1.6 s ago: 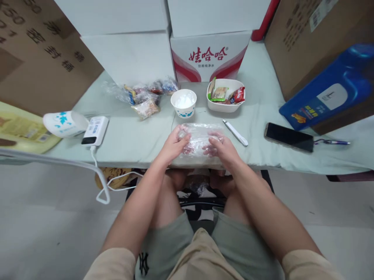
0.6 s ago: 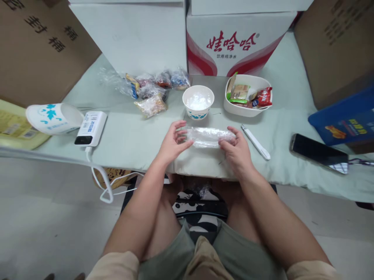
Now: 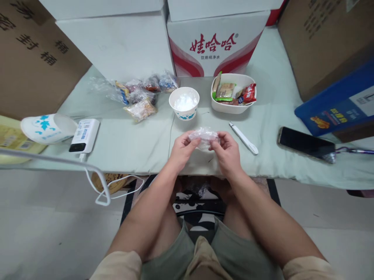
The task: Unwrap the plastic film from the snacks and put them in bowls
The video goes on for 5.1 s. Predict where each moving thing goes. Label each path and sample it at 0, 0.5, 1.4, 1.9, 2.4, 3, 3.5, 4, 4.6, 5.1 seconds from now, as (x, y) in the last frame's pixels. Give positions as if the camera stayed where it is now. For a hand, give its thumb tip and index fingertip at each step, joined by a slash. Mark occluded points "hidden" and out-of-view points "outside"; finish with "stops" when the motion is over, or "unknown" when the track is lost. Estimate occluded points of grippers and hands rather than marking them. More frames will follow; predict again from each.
clear plastic film: (203, 138) (216, 122) hidden hidden (178, 108) (184, 105) stops
clear plastic film: (141, 110) (141, 110) (141, 110) (141, 110) (141, 110) (143, 121) (197, 139) (206, 122) (201, 141) (202, 137)
yellow snack packet: (141, 111) (141, 111) (141, 111) (141, 111) (141, 111) (145, 120) (197, 140) (206, 122) (201, 142) (201, 138)
white utility knife: (244, 138) (244, 138) (244, 138) (244, 138) (244, 138) (244, 138) (244, 138) (240, 135) (216, 135) (211, 136)
left hand: (203, 137)/(201, 134) (186, 127)/(188, 124) (144, 122)/(148, 123) (144, 121)/(148, 123) (142, 121)/(145, 124) (111, 127)/(111, 136) (180, 134)/(183, 131) (208, 127)/(205, 118) (203, 142)/(197, 127) (204, 144)/(198, 122)
right hand: (209, 140)/(212, 137) (217, 123)/(224, 126) (173, 112)/(173, 106) (184, 113)/(175, 108) (182, 107)/(178, 106) (145, 123)/(140, 119) (189, 143)/(202, 131) (243, 139)/(243, 134) (225, 140)/(217, 137) (219, 141)/(211, 138)

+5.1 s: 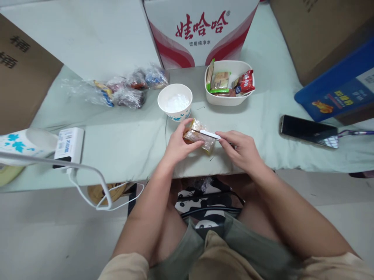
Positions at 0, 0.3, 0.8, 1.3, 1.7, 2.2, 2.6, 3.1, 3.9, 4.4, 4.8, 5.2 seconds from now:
clear plastic film: (200, 135) (193, 128) (203, 143) (193, 139) (188, 140) (191, 138) (193, 137) (186, 139) (173, 148) (173, 150) (175, 159) (168, 155)
yellow snack packet: (200, 136) (192, 128) (203, 143) (201, 141) (202, 144) (204, 141) (198, 139) (190, 143) (179, 148) (176, 144) (188, 147) (189, 146)
white utility knife: (210, 135) (214, 137) (241, 127) (245, 131) stops
left hand: (204, 144)/(195, 120) (197, 135)/(183, 117) (194, 134)/(187, 122) (177, 126)/(175, 132) (169, 125)/(168, 130) (164, 121)/(163, 128) (179, 132)/(180, 132) unknown
right hand: (220, 139)/(211, 136) (223, 141)/(214, 139) (245, 130)/(243, 121) (210, 153)/(207, 152) (210, 151)/(203, 146) (226, 136)/(219, 131) (210, 146)/(209, 146) (213, 150)/(208, 152) (197, 182)/(186, 185) (199, 156)/(192, 148) (197, 154)/(194, 140) (187, 158)/(185, 136)

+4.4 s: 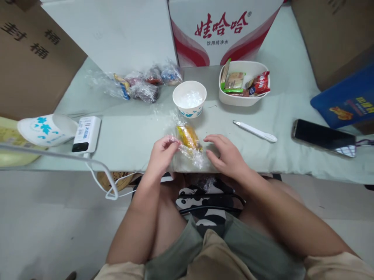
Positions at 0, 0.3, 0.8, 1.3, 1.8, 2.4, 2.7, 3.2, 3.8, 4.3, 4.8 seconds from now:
clear plastic film: (185, 142) (188, 149) (179, 143) (186, 144) (177, 138) (180, 142) stops
yellow snack packet: (189, 137) (200, 139) (197, 139) (235, 118) (261, 59) hidden hidden hidden hidden (247, 75) (237, 69)
left hand: (180, 144)/(179, 145) (180, 144)/(175, 145) (177, 136)/(170, 138) (164, 118)/(164, 129) (168, 116)/(165, 123) (172, 119)/(167, 128) (170, 119)/(165, 129) (168, 119)/(163, 129) stops
right hand: (208, 151)/(203, 143) (208, 149)/(205, 135) (195, 153)/(196, 131) (237, 123)/(235, 112) (271, 55)/(271, 55) (241, 78)/(241, 80) (228, 95)/(230, 84) (241, 80)/(232, 78) (233, 85)/(230, 57) (251, 77)/(252, 70) (234, 80)/(231, 78)

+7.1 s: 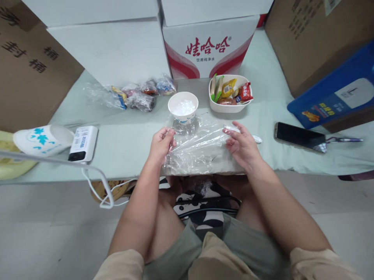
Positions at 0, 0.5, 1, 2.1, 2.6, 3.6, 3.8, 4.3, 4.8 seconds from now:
left hand: (176, 129)/(175, 135) (171, 125)/(170, 132) (164, 124)/(164, 131) (169, 127)/(168, 132) (163, 129)/(157, 132) (172, 142)/(169, 141) (163, 134)/(159, 140) (153, 123)/(154, 126) (174, 136)/(171, 137)
right hand: (227, 132)/(232, 123) (217, 139)/(220, 131) (223, 135)/(228, 128) (220, 137)/(224, 123) (226, 138)/(227, 130) (238, 134)/(240, 136) (235, 137)/(236, 135) (216, 147)/(227, 123) (225, 139)/(234, 125)

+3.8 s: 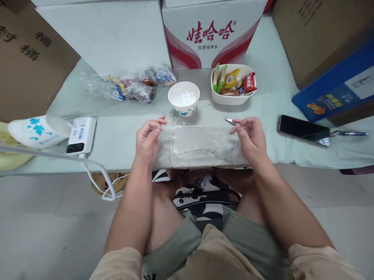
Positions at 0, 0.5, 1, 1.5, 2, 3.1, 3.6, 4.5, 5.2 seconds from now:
clear plastic film: (198, 140) (189, 139) (199, 136) (208, 178) (203, 173) (196, 150) (199, 148) (187, 145) (195, 140)
left hand: (162, 124)/(159, 131) (151, 113)/(153, 117) (173, 127)/(170, 128) (190, 144)/(186, 147) (180, 140)/(175, 144) (187, 137)/(186, 134) (187, 136)/(187, 135) (170, 127)/(172, 120) (182, 134)/(168, 109)
right hand: (237, 128)/(238, 126) (217, 139)/(229, 115) (226, 131)/(235, 116) (211, 144)/(206, 134) (207, 157)/(206, 157) (214, 140)/(209, 126) (212, 135)/(209, 126) (210, 152)/(195, 147) (210, 139)/(214, 120)

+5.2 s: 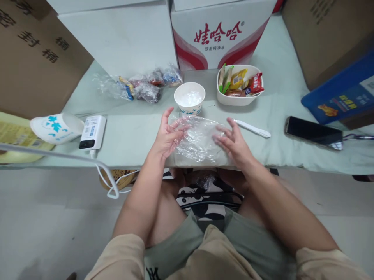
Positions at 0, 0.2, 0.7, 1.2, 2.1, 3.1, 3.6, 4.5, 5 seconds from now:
left hand: (187, 134)/(175, 109) (185, 127)/(189, 120) (193, 132)/(186, 124) (192, 135)/(185, 119) (186, 127)/(186, 129) (185, 126)/(191, 129) (198, 139)/(196, 135) (194, 141)/(190, 120) (199, 134)/(194, 129)
right hand: (215, 139)/(219, 120) (213, 140)/(211, 139) (233, 129)/(239, 126) (217, 141)/(212, 136) (224, 135)/(224, 133) (212, 139)/(218, 126) (211, 141)/(214, 141) (220, 137)/(220, 129) (217, 141)/(221, 139)

